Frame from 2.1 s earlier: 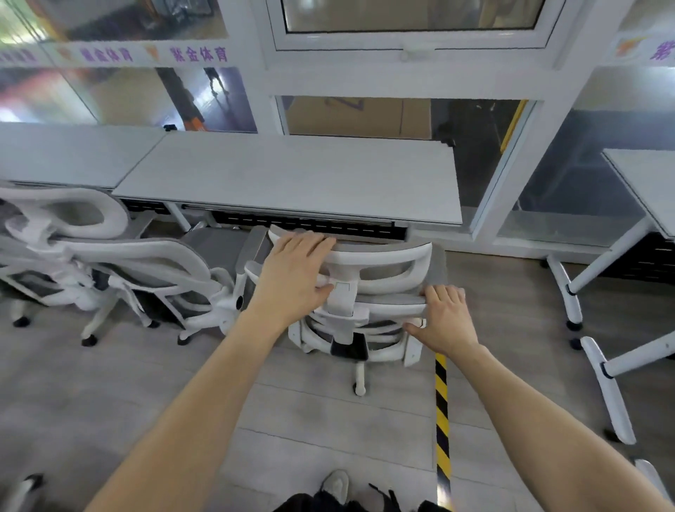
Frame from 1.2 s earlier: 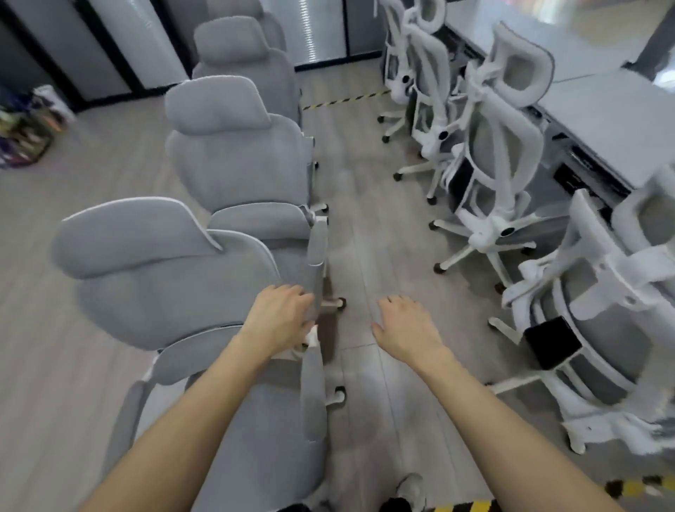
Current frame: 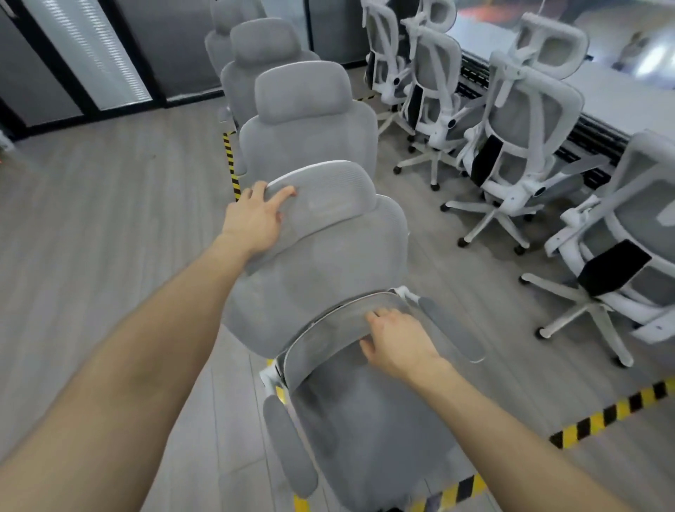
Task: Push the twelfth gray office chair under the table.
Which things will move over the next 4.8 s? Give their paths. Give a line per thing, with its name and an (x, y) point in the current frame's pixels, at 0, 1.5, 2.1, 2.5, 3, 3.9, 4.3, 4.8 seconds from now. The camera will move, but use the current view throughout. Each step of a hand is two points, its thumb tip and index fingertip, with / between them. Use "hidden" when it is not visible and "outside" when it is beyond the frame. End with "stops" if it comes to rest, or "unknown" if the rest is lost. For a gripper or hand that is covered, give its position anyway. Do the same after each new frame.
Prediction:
gray office chair with white frame: (337, 311) (294, 497) (354, 397) (418, 330) (457, 299) (459, 317) (444, 331) (445, 335)
left hand: (279, 213)/(289, 190) (190, 493)/(245, 420) (310, 371)/(325, 333) (399, 290)/(423, 261) (455, 251)/(476, 228) (461, 271)/(481, 246) (435, 285)/(454, 260) (440, 294)/(461, 265)
right hand: (364, 337)/(373, 326) outside (328, 456)/(369, 475) (415, 368)/(457, 384) (451, 305)/(504, 335) (451, 327)/(503, 362) (429, 345)/(479, 381) (435, 354)/(489, 387)

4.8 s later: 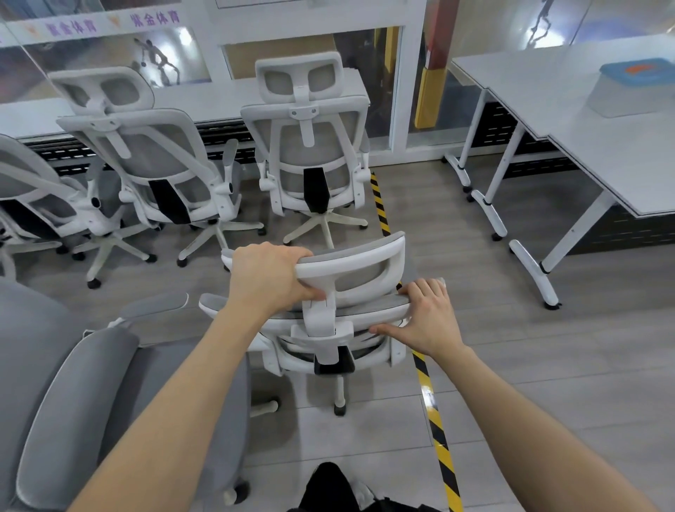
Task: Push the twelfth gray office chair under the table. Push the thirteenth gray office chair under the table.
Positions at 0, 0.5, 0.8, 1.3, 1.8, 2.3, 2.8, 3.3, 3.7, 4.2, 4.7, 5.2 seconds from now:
gray office chair with white frame: (84, 396) (84, 396) (84, 396) (84, 396) (84, 396) (53, 382) (72, 378) (69, 369) (72, 332) (93, 298) (103, 292) (111, 283)
left hand: (331, 291)/(310, 261) (330, 292)/(309, 263) (321, 293)/(313, 249) (128, 494)/(129, 455) outside outside outside outside outside outside outside outside
right hand: (370, 324)/(401, 296) (370, 323)/(400, 296) (369, 324)/(402, 295) (249, 472)/(272, 450) outside outside outside outside outside outside outside/(60, 289) (3, 279)/(78, 267)

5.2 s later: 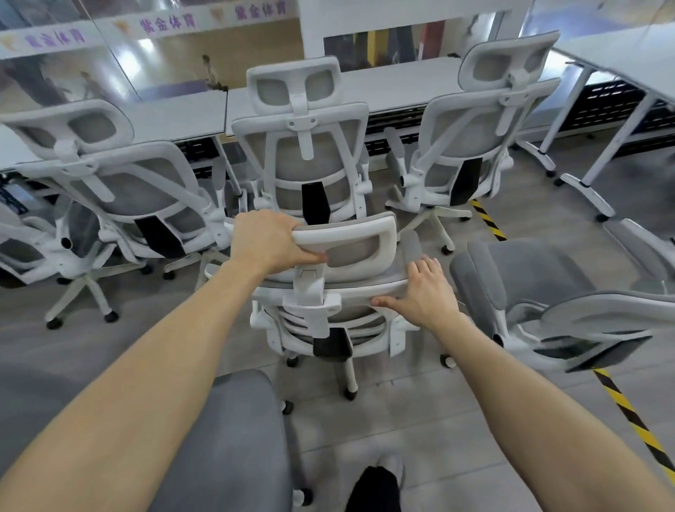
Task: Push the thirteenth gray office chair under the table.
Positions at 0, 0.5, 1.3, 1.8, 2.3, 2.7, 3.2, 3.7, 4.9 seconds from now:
gray office chair with white frame: (575, 311) (575, 311) (575, 311) (575, 311) (575, 311) (575, 311) (626, 306) (625, 300) (629, 290)
gray office chair with white frame: (327, 296) (343, 287) (380, 344) (380, 337) (373, 330) (389, 331) (354, 323) (343, 332) (344, 349)
left hand: (332, 253)/(297, 247) (354, 241)/(316, 240) (418, 315)/(361, 307) (413, 310)/(356, 298) (407, 296)/(355, 293) (449, 273)/(407, 240) (484, 309)/(474, 280) (456, 313)/(456, 295) (466, 322)/(459, 305)
right hand: (370, 297)/(411, 277) (389, 285)/(415, 266) (447, 354)/(468, 312) (437, 349)/(460, 313) (433, 337)/(454, 301) (472, 320)/(473, 288) (591, 305)/(604, 289) (624, 308)/(616, 301) (601, 302)/(594, 295)

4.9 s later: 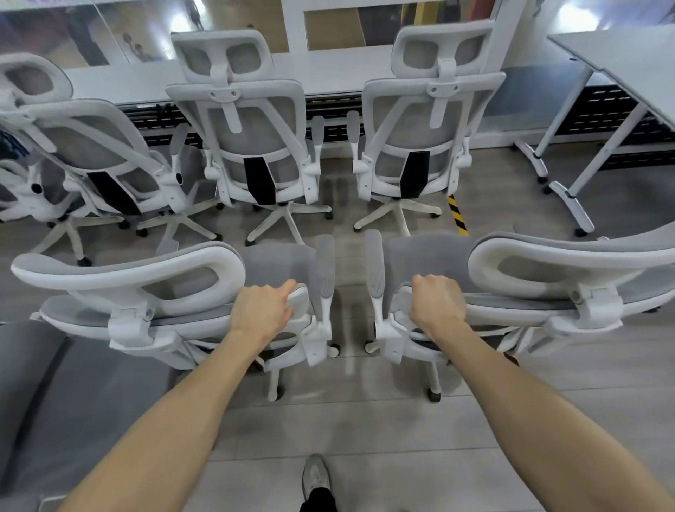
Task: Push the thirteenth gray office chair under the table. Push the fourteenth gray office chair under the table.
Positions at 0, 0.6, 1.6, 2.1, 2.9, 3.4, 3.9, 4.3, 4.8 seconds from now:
gray office chair with white frame: (506, 301) (503, 300) (337, 358) stops
gray office chair with white frame: (200, 311) (201, 310) (143, 329) stops
gray office chair with white frame: (69, 401) (69, 401) (69, 401) (69, 401) outside outside outside outside outside
left hand: (290, 301)/(287, 284) (290, 302)/(288, 283) (191, 426)/(182, 410) outside outside outside outside outside outside
right hand: (425, 302)/(421, 294) (423, 302)/(421, 294) (300, 379)/(302, 363) outside outside outside outside outside outside

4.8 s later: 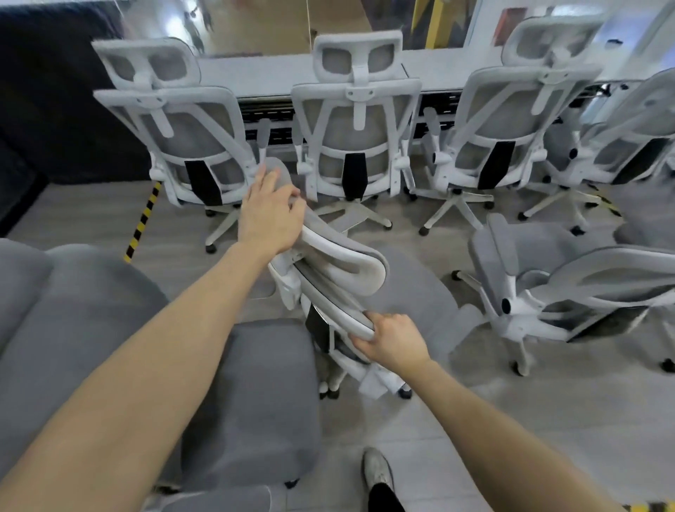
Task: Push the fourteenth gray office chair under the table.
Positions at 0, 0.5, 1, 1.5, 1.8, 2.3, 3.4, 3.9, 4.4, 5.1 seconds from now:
gray office chair with white frame: (585, 285) (585, 285) (585, 285) (585, 285) (585, 285) (585, 285) (663, 271) (653, 273) (606, 274) (589, 276)
gray office chair with white frame: (348, 296) (346, 243) (370, 241) (390, 276) (395, 279) (423, 281) (393, 280) (398, 281) (377, 285) (366, 293)
left hand: (294, 197)/(295, 196) (339, 152)/(319, 174) (397, 184)/(380, 167) (428, 238)/(408, 211) (434, 247)/(407, 225) (486, 214)/(461, 187) (485, 272)/(489, 254) (521, 247)/(498, 243) (478, 244)/(474, 238) (454, 265)/(453, 249)
right hand: (354, 331)/(370, 329) (385, 253)/(398, 239) (416, 233)/(441, 217) (450, 280)/(478, 261) (458, 289)/(484, 265) (506, 266)/(507, 244) (626, 263)/(615, 260) (578, 248)/(594, 251) (526, 239)/(520, 235) (498, 255)/(489, 244)

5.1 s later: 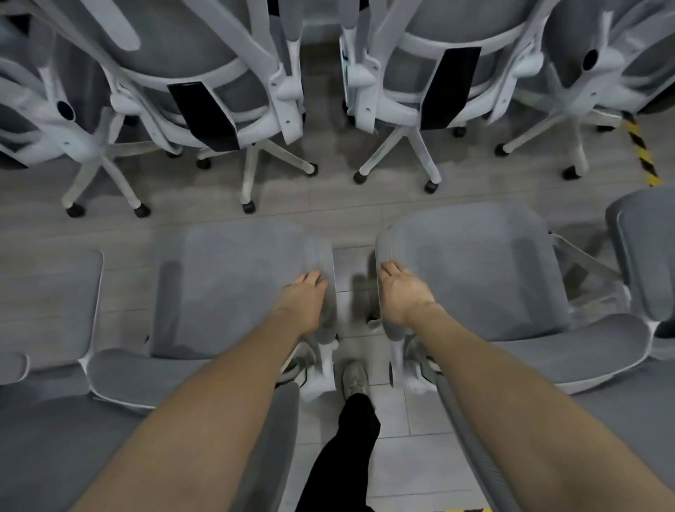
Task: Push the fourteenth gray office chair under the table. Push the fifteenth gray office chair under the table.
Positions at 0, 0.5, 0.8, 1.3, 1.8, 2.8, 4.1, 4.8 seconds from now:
gray office chair with white frame: (527, 327) (552, 341) (513, 270) stops
gray office chair with white frame: (179, 359) (142, 400) (165, 398) stops
left hand: (314, 318)/(323, 281) (291, 342)/(298, 316) (234, 483)/(225, 429) outside outside outside outside outside
right hand: (388, 299)/(385, 270) (409, 341)/(408, 321) (361, 476)/(368, 444) outside outside outside outside outside

